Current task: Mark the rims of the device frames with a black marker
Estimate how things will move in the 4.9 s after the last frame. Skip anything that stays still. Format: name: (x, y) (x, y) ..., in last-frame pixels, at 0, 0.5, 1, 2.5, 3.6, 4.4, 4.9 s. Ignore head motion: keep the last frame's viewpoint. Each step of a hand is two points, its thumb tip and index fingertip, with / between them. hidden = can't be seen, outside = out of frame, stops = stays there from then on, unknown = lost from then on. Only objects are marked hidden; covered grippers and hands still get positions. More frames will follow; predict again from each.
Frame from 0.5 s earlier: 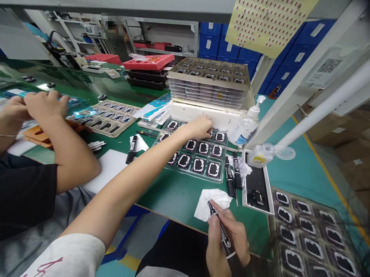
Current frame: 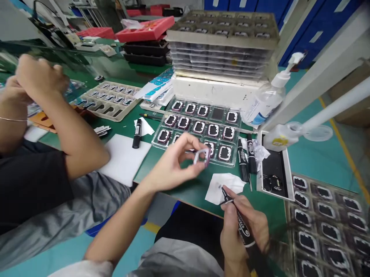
black marker: (243, 229) (241, 225) (236, 224) (234, 229) (236, 231) (234, 229) (236, 224)
purple and white device frame: (202, 157) (209, 184) (209, 186) (208, 187) (209, 187) (208, 187) (205, 170)
left hand: (205, 162)/(200, 151) (211, 193)/(218, 176) (211, 193)/(217, 180) (210, 194)/(215, 181) (211, 197)/(215, 179) (208, 193)/(215, 182) (208, 178)/(213, 161)
right hand: (223, 203)/(221, 206) (219, 196)/(223, 194) (214, 193)/(220, 190) (211, 196)/(217, 192) (211, 197)/(220, 193) (211, 196)/(217, 193) unknown

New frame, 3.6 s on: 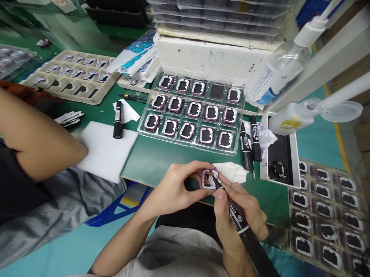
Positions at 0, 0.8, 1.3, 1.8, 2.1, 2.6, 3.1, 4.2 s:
black marker: (242, 229) (240, 226) (241, 220) (243, 214) (246, 220) (248, 222) (243, 225) (235, 230)
purple and white device frame: (209, 179) (208, 179) (204, 161) (210, 130) (213, 112) (217, 91) stops
purple and white device frame: (234, 95) (234, 95) (234, 95) (234, 95) (241, 92) (202, 140) (207, 181) (206, 183)
left hand: (212, 190)/(215, 170) (208, 185)/(216, 173) (208, 170)/(213, 150) (229, 90)/(231, 80) (238, 97)/(241, 87) (214, 155)/(212, 131) (209, 188)/(217, 171) (211, 189)/(217, 173)

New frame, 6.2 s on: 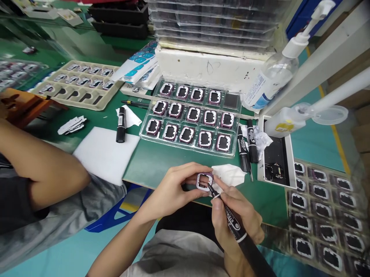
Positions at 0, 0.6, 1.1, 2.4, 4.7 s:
black marker: (238, 233) (247, 237) (253, 240) (245, 227) (238, 222)
purple and white device frame: (204, 182) (201, 181) (198, 186) (234, 100) hidden
clear plastic tray of frames: (193, 117) (193, 117) (193, 117) (194, 120) outside
left hand: (211, 194)/(214, 173) (207, 197)/(211, 170) (205, 205)/(206, 173) (231, 106)/(232, 85) outside/(195, 9)
right hand: (212, 198)/(216, 194) (220, 205)/(226, 206) (224, 206)/(237, 202) (225, 206)/(236, 208) (222, 200)/(227, 198)

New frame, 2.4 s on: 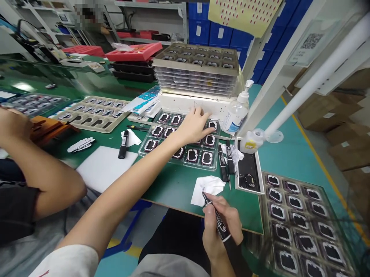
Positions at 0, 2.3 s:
clear plastic tray of frames: (184, 141) (191, 59)
left hand: (211, 130)/(211, 116) (192, 60)/(182, 78)

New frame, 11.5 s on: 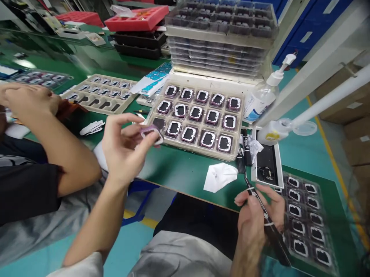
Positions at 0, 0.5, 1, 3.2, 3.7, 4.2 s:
black marker: hidden (260, 214) hidden hidden (244, 219) (250, 220)
purple and white device frame: (152, 135) (214, 179) (214, 179) (214, 181) (215, 179) (214, 178)
left hand: (163, 135)/(149, 129) (217, 190)/(220, 173) (217, 192)/(219, 171) (211, 188)/(219, 175) (216, 190)/(219, 173) (221, 193)/(218, 170)

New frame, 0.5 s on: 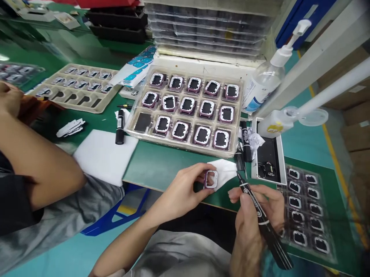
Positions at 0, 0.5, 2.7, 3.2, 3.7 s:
black marker: (263, 222) hidden hidden (245, 226) (251, 227)

